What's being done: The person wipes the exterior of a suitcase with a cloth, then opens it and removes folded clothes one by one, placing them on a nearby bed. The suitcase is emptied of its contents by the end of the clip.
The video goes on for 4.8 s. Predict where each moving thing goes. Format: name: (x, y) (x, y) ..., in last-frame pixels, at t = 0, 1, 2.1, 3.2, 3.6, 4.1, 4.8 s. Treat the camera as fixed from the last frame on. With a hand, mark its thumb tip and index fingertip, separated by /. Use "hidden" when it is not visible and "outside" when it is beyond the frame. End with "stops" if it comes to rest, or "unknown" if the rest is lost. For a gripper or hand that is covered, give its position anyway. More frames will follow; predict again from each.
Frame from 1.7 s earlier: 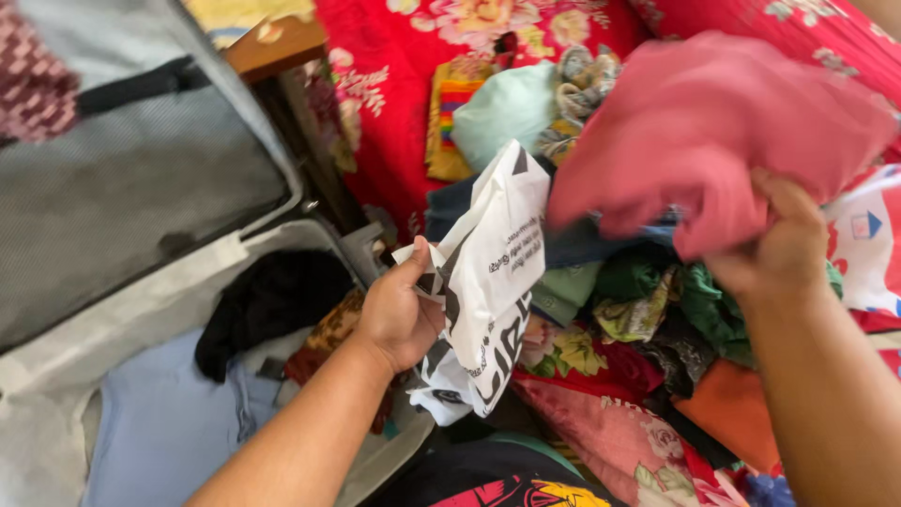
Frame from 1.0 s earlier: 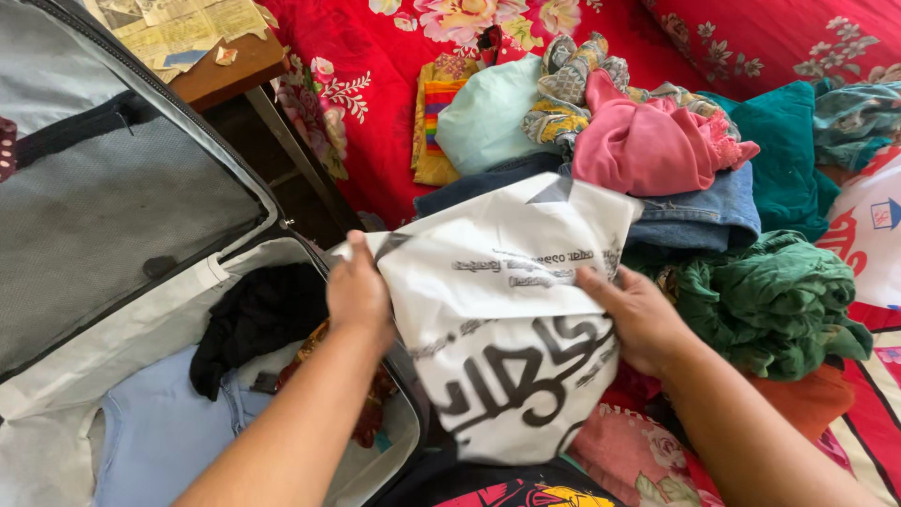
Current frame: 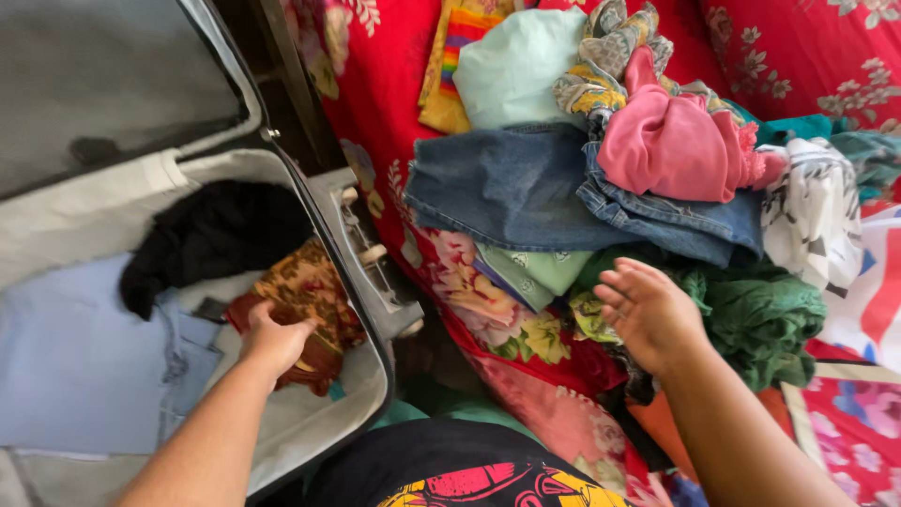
black and orange floral cloth: (298, 307) (261, 278) (286, 323) (637, 163) stops
small blue and white cloth: hidden hidden hidden (320, 272) (320, 272) (320, 272) (370, 258)
left hand: (314, 323)/(269, 302) (215, 272)/(224, 255) (276, 366)/(309, 314) (302, 296)/(292, 282) (341, 326)/(339, 300) (373, 313)/(366, 293) (355, 280)/(361, 275)
right hand: (628, 275)/(621, 264) (456, 288)/(460, 262) (331, 363)/(328, 217) (567, 263)/(574, 242) (514, 267)/(513, 252) (501, 249)/(501, 236) (363, 280)/(353, 204)

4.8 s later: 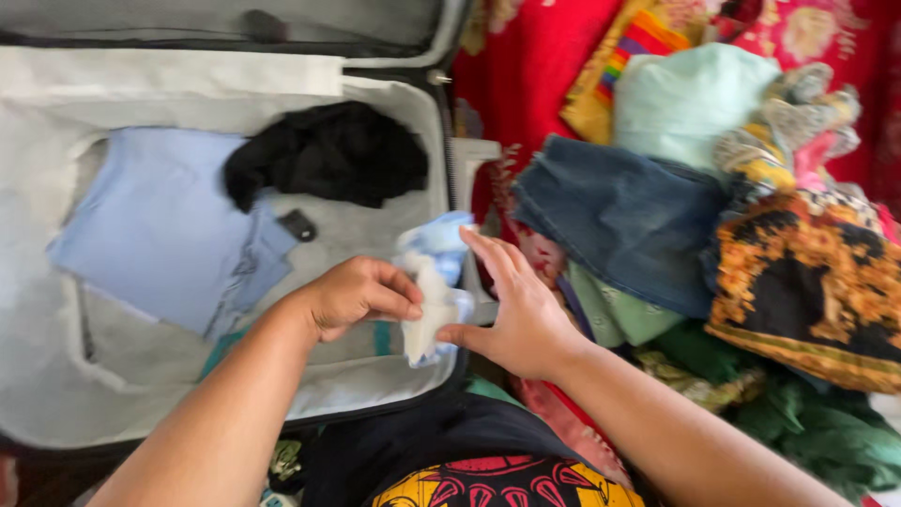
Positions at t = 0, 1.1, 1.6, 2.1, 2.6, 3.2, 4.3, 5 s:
small blue and white cloth: (434, 282) (396, 316) (380, 357) (383, 352) (384, 315) (391, 291) (882, 454) hidden
black garment: (331, 155) (345, 205) (295, 302) (297, 303) (287, 329) hidden hidden outside
folded light blue jeans: (169, 225) (169, 225) (169, 225) (176, 213) (104, 243) outside outside outside
left hand: (409, 306)/(415, 297) (357, 279)/(349, 268) (263, 244)/(274, 241) (203, 267)/(197, 286) (172, 260)/(168, 243) outside/(273, 471) (549, 352)/(556, 367) (763, 319)/(727, 277)
right hand: (448, 337)/(463, 232) (413, 334)/(401, 294) (381, 349)/(373, 319) (393, 345)/(384, 321) (394, 303)/(394, 278) (261, 402)/(271, 331) (889, 492)/(815, 403) (839, 429)/(842, 418)

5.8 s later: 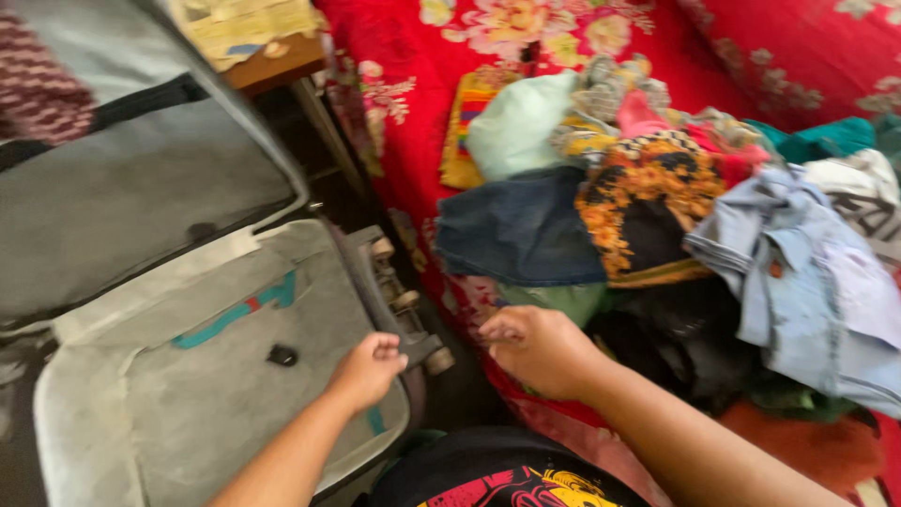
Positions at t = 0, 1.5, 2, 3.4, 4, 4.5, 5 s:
small black plastic piece: (283, 355) (279, 298) (288, 307) (112, 459) (109, 438) (162, 283) (197, 194)
left hand: (405, 360)/(399, 340) (306, 329)/(307, 312) (299, 319)/(305, 317) (183, 449)/(208, 408) (169, 426)/(184, 384) (149, 268)/(160, 250) (178, 85)/(164, 80)
right hand: (497, 353)/(490, 334) (349, 360)/(354, 350) (340, 354)/(347, 343) (192, 428)/(191, 397) (182, 407)/(191, 388) (198, 261)/(201, 249) (192, 179)/(195, 168)

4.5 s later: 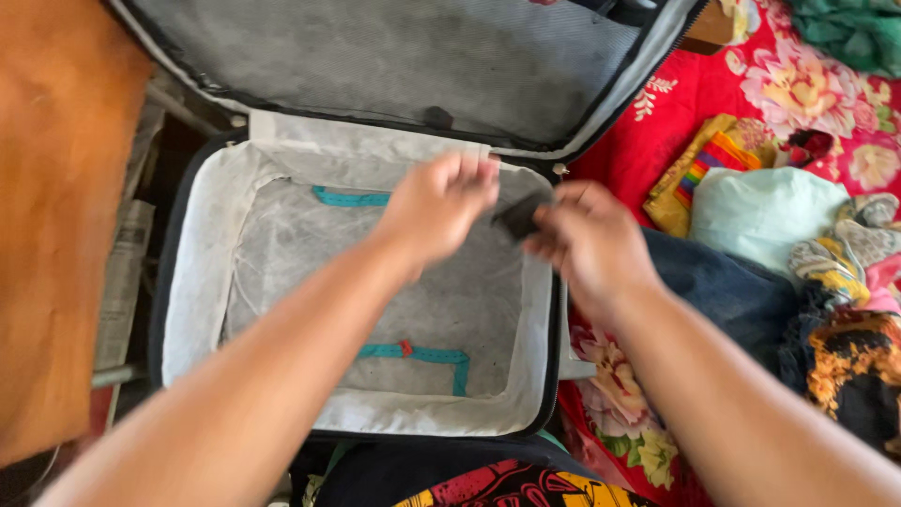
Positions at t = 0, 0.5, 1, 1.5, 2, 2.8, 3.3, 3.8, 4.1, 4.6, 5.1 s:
small black plastic piece: (521, 217) (567, 145) (576, 130) (590, 120) (563, 122) (396, 77) hidden hidden hidden hidden hidden
mesh pocket zipper pull: hidden hidden hidden (585, 73) (330, 34) (269, 68) (298, 53) (500, 64) (633, 68) (599, 64) (567, 59)
left hand: (495, 190)/(496, 175) (612, 35)/(578, 16) (630, 40)/(596, 31) (586, 70)/(562, 68) (351, 39)/(340, 39) (265, 81)/(268, 74) (313, 68)/(311, 70) (329, 9)/(341, 41) outside outside unknown
right hand: (545, 210)/(545, 198) (578, 130)/(572, 117) (586, 118)/(581, 105) (589, 109)/(600, 87) (558, 102)/(577, 74) (398, 89)/(394, 66) (296, 31)/(315, 77) (485, 68)/(499, 92) (622, 65)/(612, 98) (654, 44)/(632, 46) outside

